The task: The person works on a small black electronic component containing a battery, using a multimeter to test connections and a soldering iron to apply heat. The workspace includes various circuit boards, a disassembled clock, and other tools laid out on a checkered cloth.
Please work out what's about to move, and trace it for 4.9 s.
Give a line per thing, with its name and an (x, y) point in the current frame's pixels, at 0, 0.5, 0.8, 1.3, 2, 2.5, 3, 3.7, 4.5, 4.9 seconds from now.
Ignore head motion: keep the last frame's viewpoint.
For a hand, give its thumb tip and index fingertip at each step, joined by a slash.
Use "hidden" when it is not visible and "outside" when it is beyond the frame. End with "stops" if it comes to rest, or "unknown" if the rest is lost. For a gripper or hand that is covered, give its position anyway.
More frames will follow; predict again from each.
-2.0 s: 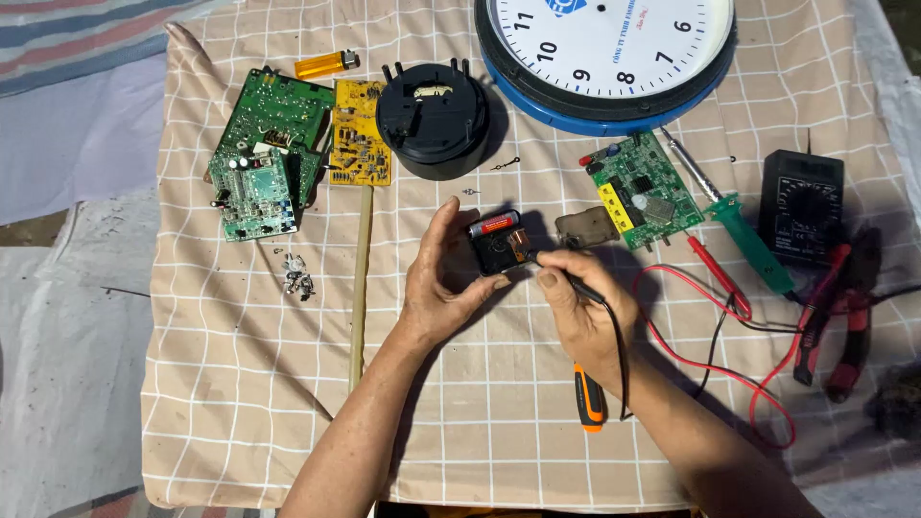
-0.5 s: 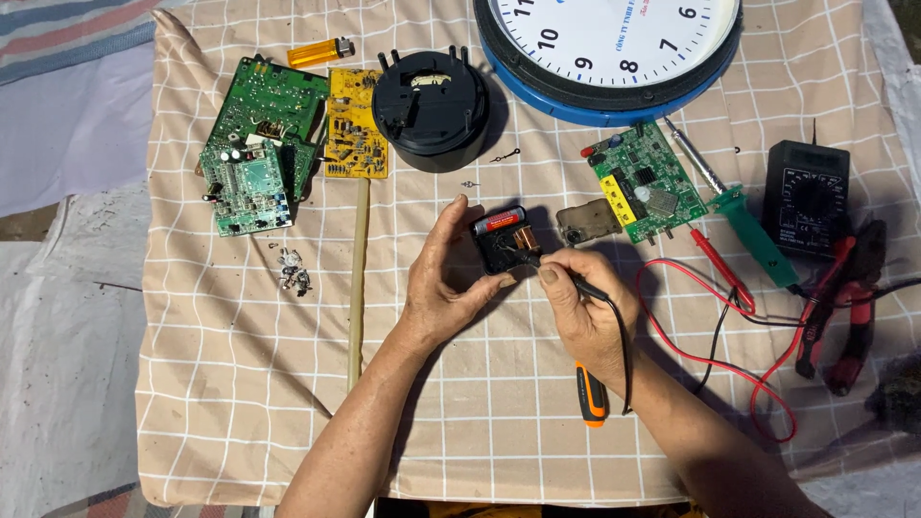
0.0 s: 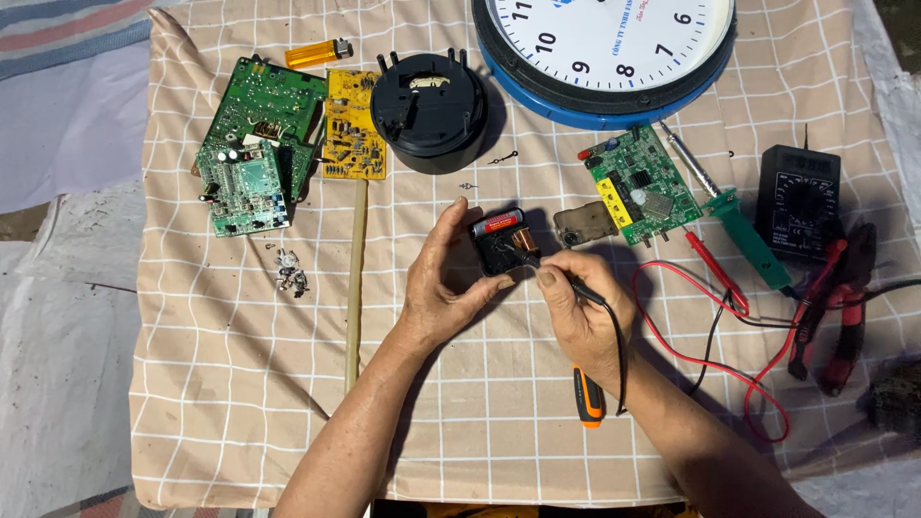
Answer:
black multimeter probe with lead: (566, 279) (561, 281) (561, 280) (709, 183) (678, 195) (669, 196) (674, 195) (562, 274) stops
right hand: (550, 269)/(550, 264) (543, 270)/(547, 268) (541, 271)/(546, 268) (711, 158)/(709, 179) (677, 168)/(680, 186) (666, 172)/(672, 186) (675, 172)/(676, 184) (559, 264)/(562, 263) stops

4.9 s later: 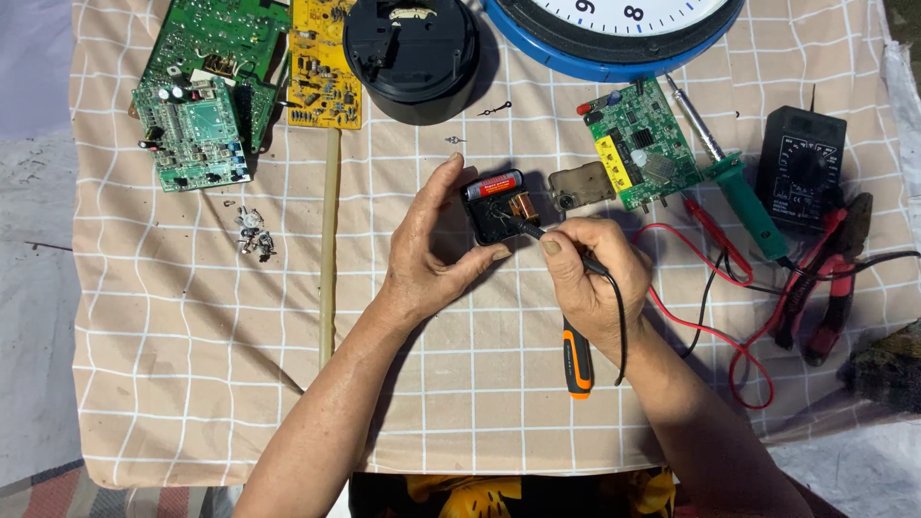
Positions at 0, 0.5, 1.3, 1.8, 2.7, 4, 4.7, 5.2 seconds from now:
black multimeter probe with lead: (561, 245) (561, 245) (559, 244) (559, 245) (563, 247) (676, 159) (674, 154) (627, 213)
right hand: (556, 233)/(559, 233) (553, 230)/(555, 232) (550, 232)/(554, 232) (552, 232)/(554, 234) (549, 232)/(554, 236) (676, 134)/(675, 138) (676, 137)/(674, 142) (638, 204)/(619, 217)

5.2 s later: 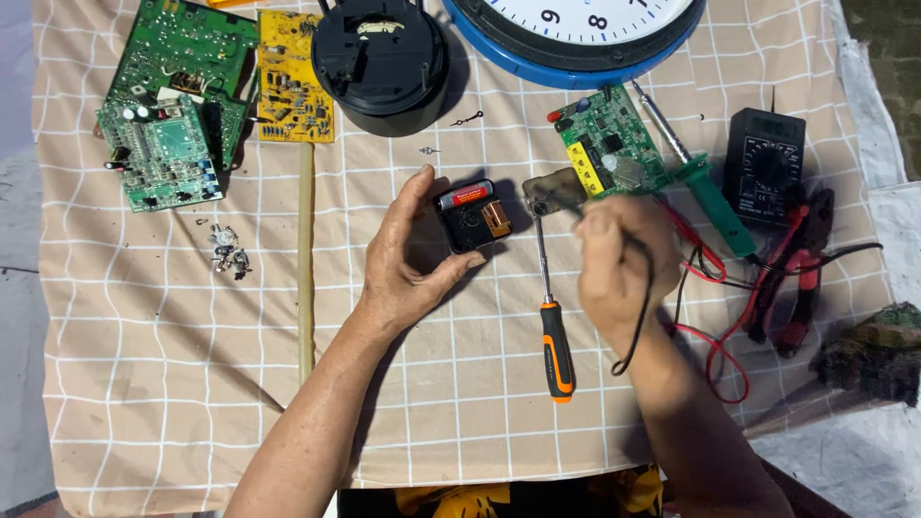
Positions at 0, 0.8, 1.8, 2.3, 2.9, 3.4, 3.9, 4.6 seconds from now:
small black clock movement with battery: (473, 214) (474, 214) (472, 214) (473, 213) (447, 199) (448, 198) (458, 207) (438, 200)
black multimeter probe with lead: (596, 217) (542, 248) (538, 246) (535, 248) (549, 230) (566, 205) (570, 208) (620, 268)
left hand: (483, 256)/(427, 170) (484, 255)/(430, 168) (482, 253)/(428, 167) (480, 253)/(426, 168) (460, 234)/(398, 156) (458, 231)/(408, 154) (464, 242)/(418, 163) (462, 230)/(399, 164)
right hand: (605, 209)/(589, 221) (542, 241)/(540, 241) (535, 239)/(533, 237) (533, 239)/(531, 238) (555, 223)/(553, 223) (572, 197)/(568, 200) (574, 203)/(572, 203) (615, 271)/(624, 259)

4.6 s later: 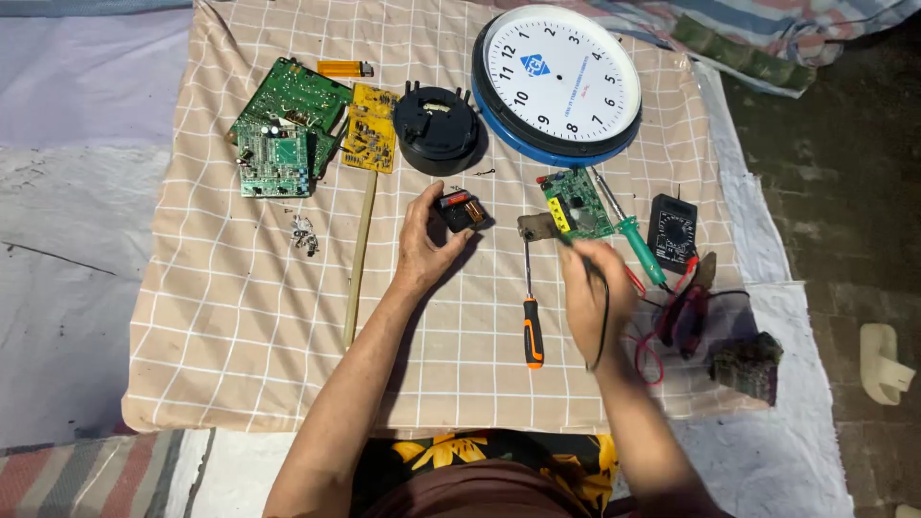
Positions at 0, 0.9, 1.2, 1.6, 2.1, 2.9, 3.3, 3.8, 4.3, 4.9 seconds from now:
small black clock movement with battery: (460, 210) (451, 211) (479, 200) (559, 101) (544, 92) (554, 101) stops
black multimeter probe with lead: (576, 250) (633, 305) (648, 279) (673, 189) (660, 295) (625, 234) (612, 180) (603, 158) stops
left hand: (472, 234)/(440, 182) (467, 245)/(425, 184) (491, 233)/(434, 166) (553, 144)/(519, 37) (543, 138)/(510, 40) (546, 154)/(522, 55) stops
right hand: (572, 252)/(578, 244) (639, 321)/(645, 311) (656, 295)/(670, 296) (722, 196)/(703, 197) (652, 285)/(666, 298) (643, 236)/(637, 265) (638, 193)/(623, 188) (624, 164)/(618, 164) stops

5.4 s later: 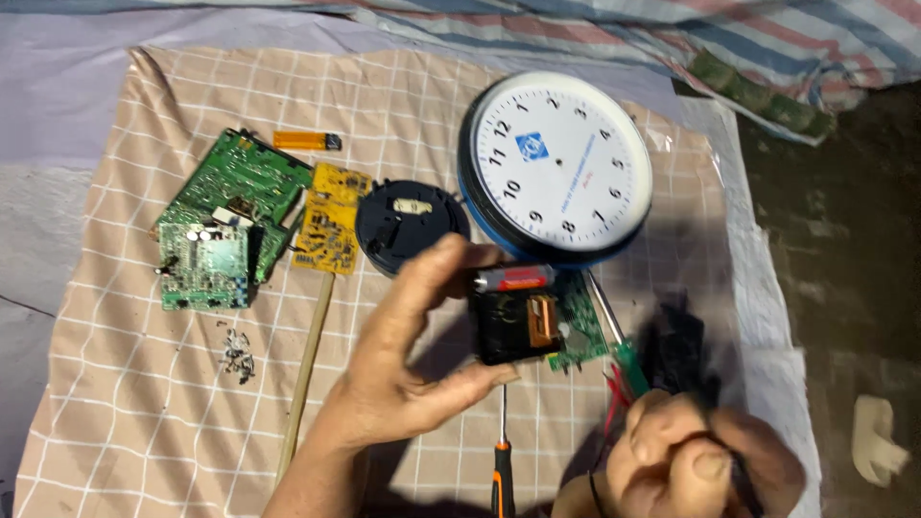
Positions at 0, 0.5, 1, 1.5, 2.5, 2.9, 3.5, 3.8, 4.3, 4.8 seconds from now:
small black clock movement with battery: (515, 311) (495, 391) (421, 367) (429, 364) stops
black multimeter probe with lead: (698, 424) (669, 464) (624, 381) (619, 348) (612, 343) (610, 343) (609, 344) (607, 345) stops
left hand: (504, 377)/(456, 250) (480, 437)/(434, 324) (427, 395)/(398, 341) (435, 390)/(415, 342) stops
right hand: (712, 467)/(725, 430) (654, 448)/(662, 435) (622, 373)/(611, 361) (626, 338)/(614, 338) (618, 333)/(610, 332) (616, 334)/(608, 330) (614, 334)/(605, 330) (614, 334)/(605, 331) (616, 339)/(603, 336) (613, 338)/(601, 337)

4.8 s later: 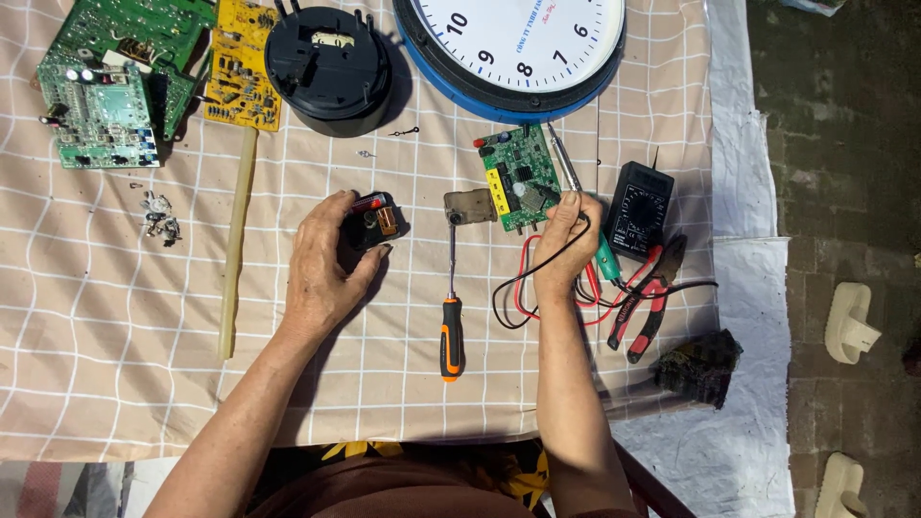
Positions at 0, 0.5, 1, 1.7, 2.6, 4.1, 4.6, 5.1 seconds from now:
black multimeter probe with lead: (563, 207) (560, 207) (558, 206) (565, 224) (566, 220) (594, 247) (520, 187) (520, 187)
right hand: (574, 193)/(563, 197) (578, 198)/(563, 202) (578, 199)/(563, 204) (586, 204)/(565, 219) (586, 198)/(569, 217) (592, 239)/(589, 222) (509, 276)/(506, 257) (390, 235)/(403, 211)

